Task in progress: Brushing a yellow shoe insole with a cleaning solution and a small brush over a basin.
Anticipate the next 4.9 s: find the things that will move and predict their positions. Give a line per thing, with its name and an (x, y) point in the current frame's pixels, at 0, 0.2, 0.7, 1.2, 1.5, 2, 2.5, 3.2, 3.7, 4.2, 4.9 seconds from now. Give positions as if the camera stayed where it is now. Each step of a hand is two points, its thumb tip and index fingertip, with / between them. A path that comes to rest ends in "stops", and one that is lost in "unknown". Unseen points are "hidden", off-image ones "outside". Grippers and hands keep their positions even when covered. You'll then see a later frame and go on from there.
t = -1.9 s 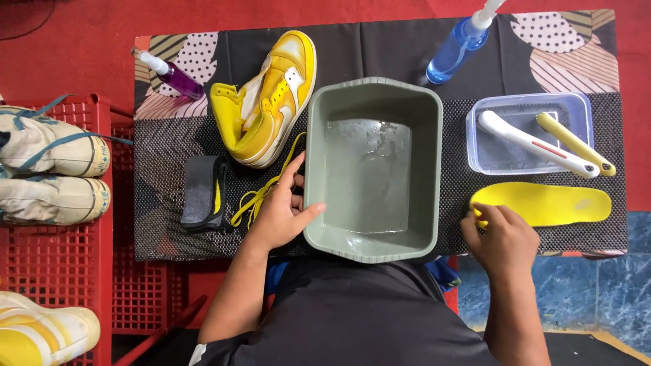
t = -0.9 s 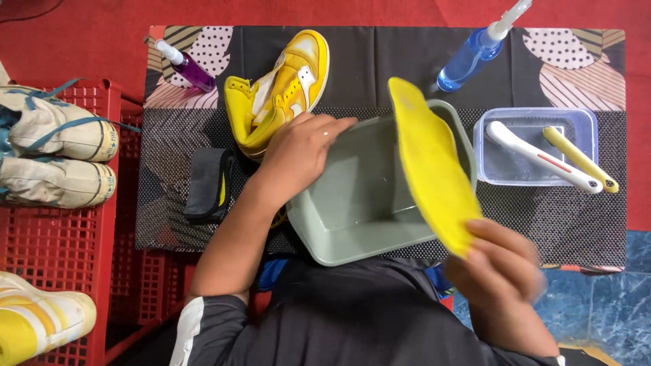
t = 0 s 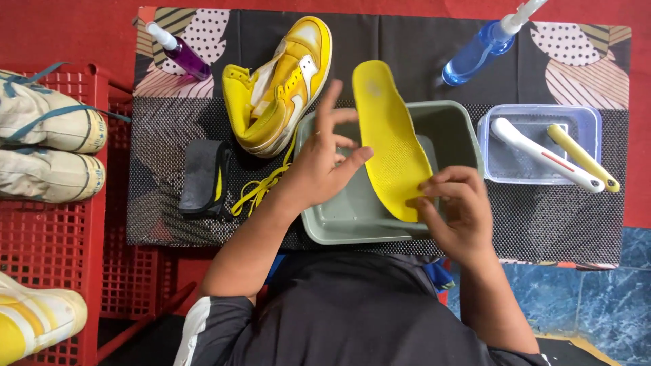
yellow shoe insole: (393, 142) (403, 162) (418, 209) (367, 150) (363, 145) (375, 145) (372, 140) (374, 143) (366, 136) (368, 137) (386, 118)
left hand: (372, 151)/(335, 83) (334, 139)/(305, 97) (378, 216)/(405, 194) (342, 142)/(390, 152) (350, 150)/(385, 151) (372, 156)/(399, 136) (346, 117)/(398, 126) (359, 130)/(396, 126) (357, 126)/(384, 116) (359, 137)/(381, 120) (374, 102)/(403, 104)
right hand: (421, 198)/(425, 192) (464, 208)/(484, 203) (473, 152)/(509, 126) (456, 147)/(478, 122) (473, 169)/(485, 132) (468, 146)/(511, 101) (474, 46)/(540, 5) (472, 44)/(537, 1) (470, 40)/(506, 22) (482, 56)/(555, 34) (456, 144)/(467, 123)

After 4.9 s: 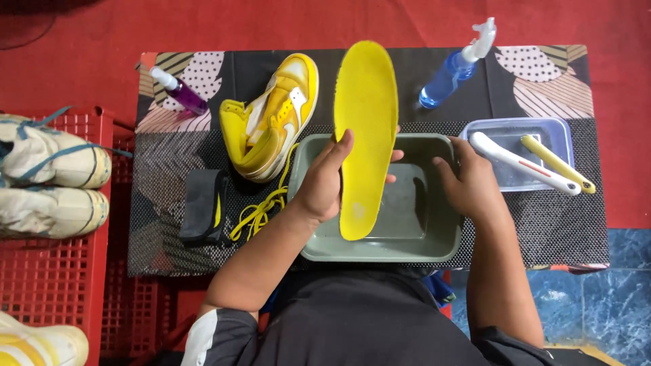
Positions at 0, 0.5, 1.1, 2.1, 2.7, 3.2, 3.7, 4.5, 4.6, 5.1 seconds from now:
yellow shoe insole: (366, 139) (368, 143) (367, 146) (367, 150) (368, 150) (372, 152) (372, 155) (360, 147) stops
blue spray bottle: (451, 77) (451, 77) (453, 71) (445, 214) (458, 227) (472, 200) (504, 130) (445, 96) stops
left hand: (353, 126)/(381, 126) (343, 123)/(388, 127) (337, 119)/(385, 126) (340, 120)/(390, 129) (339, 118)/(391, 130) (343, 121)/(393, 132) (344, 123)/(392, 132) (330, 117)/(380, 120) stops
right hand: (437, 159)/(445, 139) (440, 84)/(525, 34) (439, 65)/(481, 15) (427, 193)/(404, 169) (430, 216)/(411, 199) (453, 180)/(436, 162) (506, 106)/(493, 109) (488, 112)/(500, 99) (525, 139)/(532, 134) (550, 199)/(546, 182)

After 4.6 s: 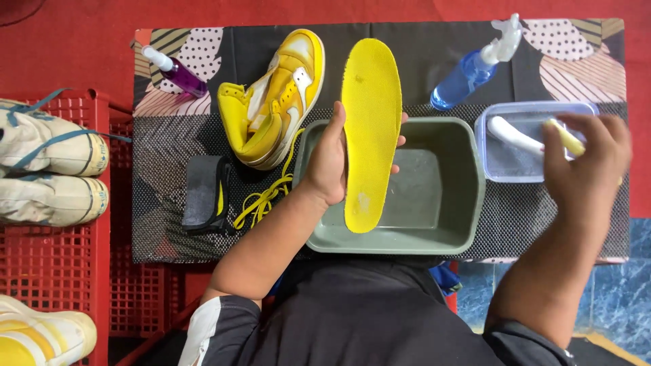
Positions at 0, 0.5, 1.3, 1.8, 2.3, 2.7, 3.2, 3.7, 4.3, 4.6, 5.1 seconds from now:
yellow shoe insole: (370, 134) (371, 134) (370, 135) (373, 137) (374, 138) (375, 139) (374, 141) (379, 144) (378, 142) (379, 140) (385, 141)
small yellow brush: (574, 144) (574, 144) (584, 152) (574, 174) (572, 172) (570, 178) (568, 182) (574, 180) (570, 184) stops
white brush with red stripe: (533, 146) (539, 153) (502, 166) stops
left hand: (339, 102)/(392, 104) (340, 103)/(392, 105) (338, 102)/(393, 104) (339, 103)/(397, 107) (339, 101)/(399, 108) (341, 100)/(400, 108) (342, 102)/(401, 109) (345, 101)/(408, 113) stops
right hand: (552, 125)/(560, 119) (572, 189)/(569, 170) (594, 180)/(602, 161) (574, 206)/(587, 181) (566, 198)/(580, 178) (557, 197)/(577, 180) (560, 199)/(574, 184) (570, 199)/(579, 183) (560, 202)/(574, 186) stops

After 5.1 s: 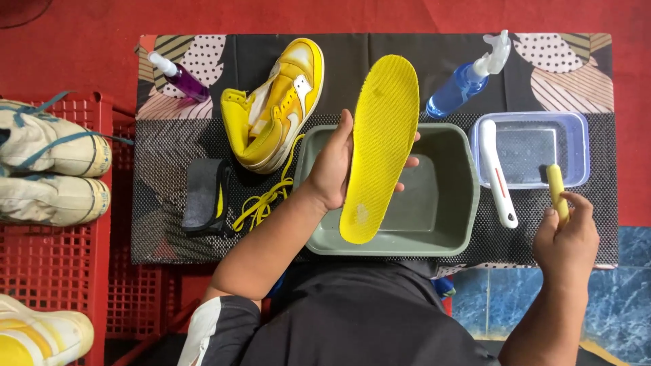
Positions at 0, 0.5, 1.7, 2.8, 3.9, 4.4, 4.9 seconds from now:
yellow shoe insole: (381, 148) (380, 151) (383, 154) (395, 182) stops
small yellow brush: (558, 195) (555, 191) (556, 190) (443, 135) (448, 135) (425, 160) (443, 145)
left hand: (346, 110)/(406, 119) (343, 113)/(406, 123) (351, 119)/(404, 130) (386, 176)/(404, 142) (384, 176)/(404, 137) (385, 174)/(400, 139) (384, 174)/(401, 134)
right hand: (554, 214)/(566, 197) (551, 211)/(563, 195) (550, 209)/(564, 193) (452, 147)/(443, 129) (456, 150)/(450, 132) (435, 173)/(427, 158) (452, 160)/(446, 145)

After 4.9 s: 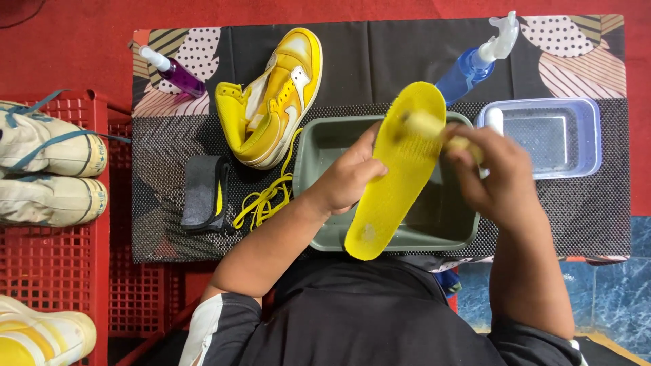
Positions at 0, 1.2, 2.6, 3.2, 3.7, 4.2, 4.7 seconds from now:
yellow shoe insole: (398, 172) (398, 172) (389, 163) (388, 162) (392, 163) (393, 164) (381, 160)
small yellow brush: (448, 136) (436, 134) (424, 152) (448, 138) (438, 168) (458, 147) (427, 167)
left hand: (386, 167)/(403, 125) (382, 176)/(408, 126) (374, 167)/(388, 109) (376, 160)/(394, 114) (381, 160)/(394, 110) (377, 165)/(401, 120) (365, 160)/(382, 110)
right hand: (457, 151)/(451, 136) (439, 149)/(436, 130) (435, 164)/(426, 146) (460, 151)/(454, 136) (454, 181)/(441, 166) (467, 161)/(465, 144) (442, 184)/(432, 165)

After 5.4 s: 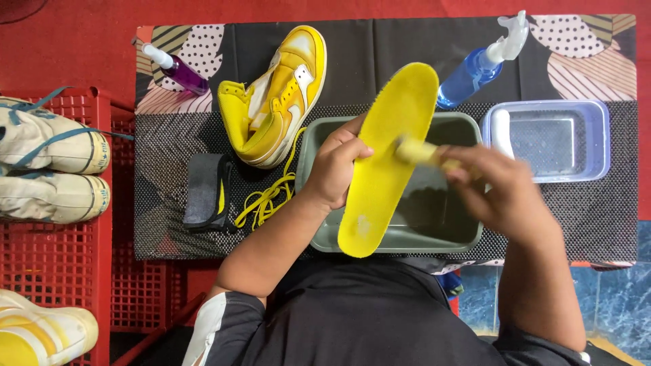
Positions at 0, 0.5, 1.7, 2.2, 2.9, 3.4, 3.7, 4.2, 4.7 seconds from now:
yellow shoe insole: (387, 160) (385, 156) (387, 165) (384, 162) (389, 179) (383, 181) (380, 171) (379, 167) (381, 165)
small yellow brush: (439, 158) (433, 174) (458, 134) (437, 139) (442, 138) (412, 150) (544, 137) (534, 172) (536, 174)
left hand: (369, 149)/(392, 113) (367, 147)/(389, 115) (377, 154)/(400, 129) (377, 147)/(398, 114) (371, 114)/(424, 131) (359, 109)/(417, 124) (349, 106)/(409, 117) stops
right hand: (450, 174)/(445, 157) (450, 189)/(437, 170) (465, 151)/(464, 127) (446, 156)/(441, 137) (454, 153)/(447, 137) (434, 166)/(426, 143) (558, 162)/(565, 146) (548, 194)/(558, 184) (614, 236)/(605, 253)

